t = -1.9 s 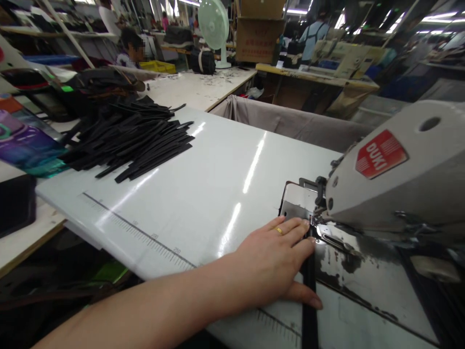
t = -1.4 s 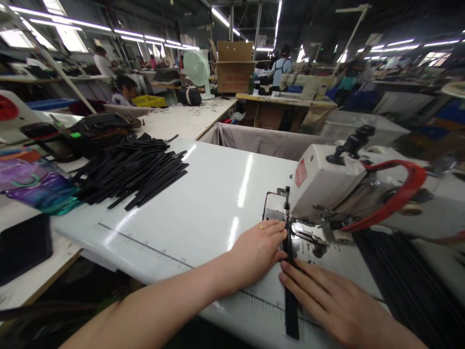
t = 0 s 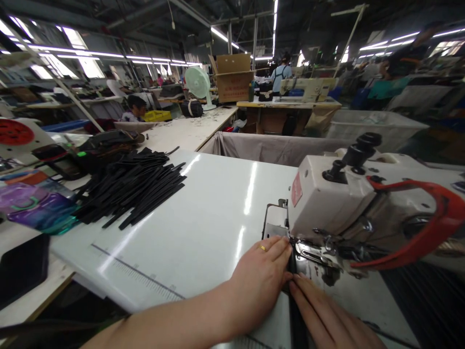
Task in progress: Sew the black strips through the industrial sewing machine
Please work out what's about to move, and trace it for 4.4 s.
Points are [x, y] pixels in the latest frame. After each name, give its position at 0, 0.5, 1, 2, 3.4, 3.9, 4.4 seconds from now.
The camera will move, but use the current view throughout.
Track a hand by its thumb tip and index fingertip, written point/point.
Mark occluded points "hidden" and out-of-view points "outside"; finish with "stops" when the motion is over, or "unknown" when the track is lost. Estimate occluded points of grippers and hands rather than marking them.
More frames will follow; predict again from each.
black fabric strip: [296, 310] [296, 314] [297, 315] [265, 323] [154, 196] hidden hidden
black fabric strip: hidden hidden hidden hidden hidden [412, 314] [288, 332]
left hand: [296, 274]/[295, 248] [292, 265]/[294, 244] [292, 268]/[298, 248] [296, 330]/[292, 324] [168, 198]/[172, 192] [297, 260]/[280, 275] [296, 275]/[287, 273]

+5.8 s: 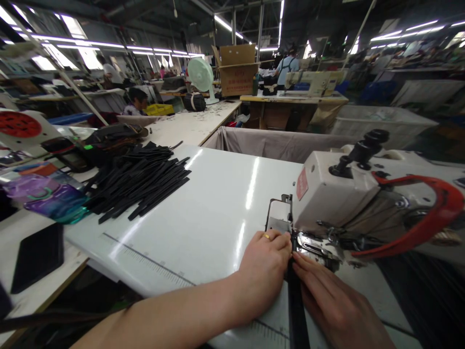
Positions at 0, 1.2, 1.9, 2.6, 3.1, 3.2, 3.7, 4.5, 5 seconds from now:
black fabric strip: [295, 296] [294, 250] [294, 239] [294, 236] [288, 228] [278, 216] [293, 286] [296, 283] [296, 280]
left hand: [293, 258]/[293, 249] [292, 245]/[297, 247] [295, 248]/[294, 252] [296, 245]/[295, 250] [285, 230]/[286, 229] [276, 219]/[277, 217] [294, 266]/[294, 257] [297, 260]/[297, 251] [295, 253]/[296, 240]
right hand: [311, 282]/[295, 266] [317, 283]/[299, 284] [315, 268]/[298, 253] [312, 267]/[298, 250] [315, 269]/[299, 257] [316, 270]/[299, 257] [307, 273]/[294, 259] [310, 274]/[295, 257] [310, 272]/[295, 255]

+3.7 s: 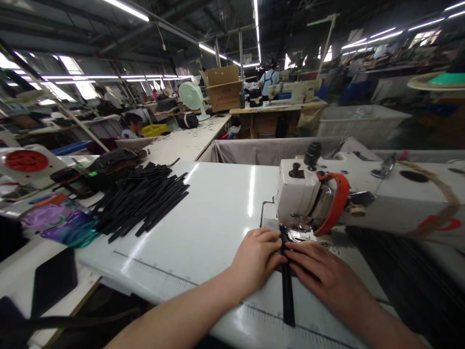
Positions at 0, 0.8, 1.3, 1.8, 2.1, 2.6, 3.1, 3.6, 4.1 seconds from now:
black fabric strip: [286, 275] [289, 272] [289, 270] [286, 246] [284, 238] [281, 232] stops
left hand: [286, 258]/[286, 250] [289, 252]/[288, 245] [287, 247]/[287, 236] [284, 244]/[287, 240] [285, 244]/[288, 240] [265, 235]/[283, 233] [284, 243]/[284, 245] [286, 241]/[286, 247] [284, 238]/[286, 239]
right hand: [296, 261]/[285, 252] [299, 262]/[286, 250] [299, 261]/[286, 249] [297, 269]/[289, 270] [298, 263]/[289, 261] [298, 252]/[289, 242] stops

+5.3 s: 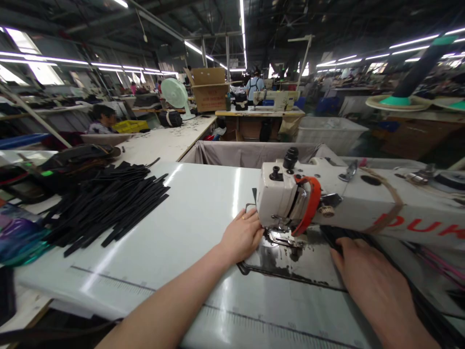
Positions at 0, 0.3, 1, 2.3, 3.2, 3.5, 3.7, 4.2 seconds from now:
black fabric strip: [257, 205] [185, 203] [169, 202] stops
black fabric strip: hidden [302, 259] [265, 271] [267, 261] [266, 234] stops
left hand: [263, 229]/[266, 233] [226, 211]/[223, 223] [259, 237]/[258, 233] [264, 240]/[268, 246] [267, 242]/[269, 245] [267, 242]/[267, 245] [267, 243]/[267, 238] [267, 246]/[267, 238]
right hand: [337, 247]/[337, 248] [302, 255]/[298, 253] [286, 277]/[263, 264] [281, 260]/[267, 255] [279, 255]/[269, 243] stops

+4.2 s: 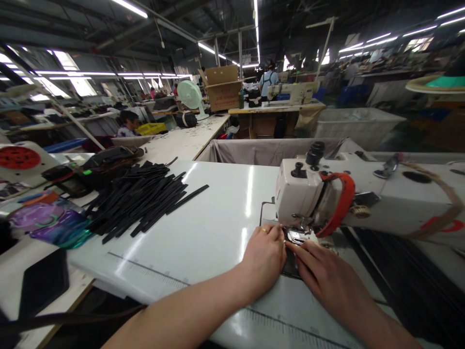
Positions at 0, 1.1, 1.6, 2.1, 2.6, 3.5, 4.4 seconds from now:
black fabric strip: [285, 235] [288, 294] [290, 291] [290, 284] [288, 275] [283, 239] [285, 237]
left hand: [285, 246]/[286, 239] [280, 246]/[282, 243] [284, 242]/[283, 250] stops
right hand: [301, 257]/[289, 244] [304, 273]/[284, 261] [301, 267]/[285, 253] [300, 264]/[284, 252] [301, 260]/[287, 251] [303, 259]/[287, 250] [312, 259]/[298, 250]

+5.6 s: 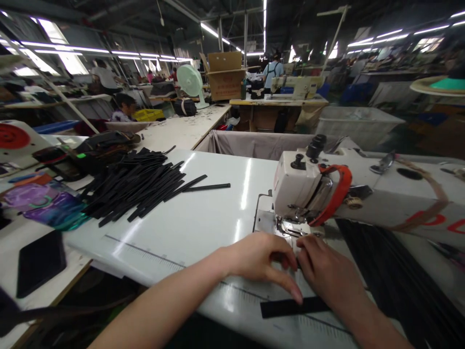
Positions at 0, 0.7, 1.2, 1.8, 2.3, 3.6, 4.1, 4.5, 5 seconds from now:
black fabric strip: [309, 305] [301, 288] [281, 276] [279, 271] [278, 270] [276, 236] [278, 228] stops
left hand: [306, 308]/[298, 277] [270, 251]/[276, 247] [279, 240]/[277, 244] [276, 239]/[274, 246] [277, 238]/[276, 243] [276, 232]/[277, 240] [279, 233]/[279, 239] [277, 230]/[278, 236] [276, 230]/[275, 236]
right hand: [304, 250]/[298, 248] [296, 264]/[270, 257] [298, 269]/[275, 251] [294, 266]/[274, 250] [295, 265]/[275, 247] [292, 257]/[278, 252] [292, 249]/[279, 237] stops

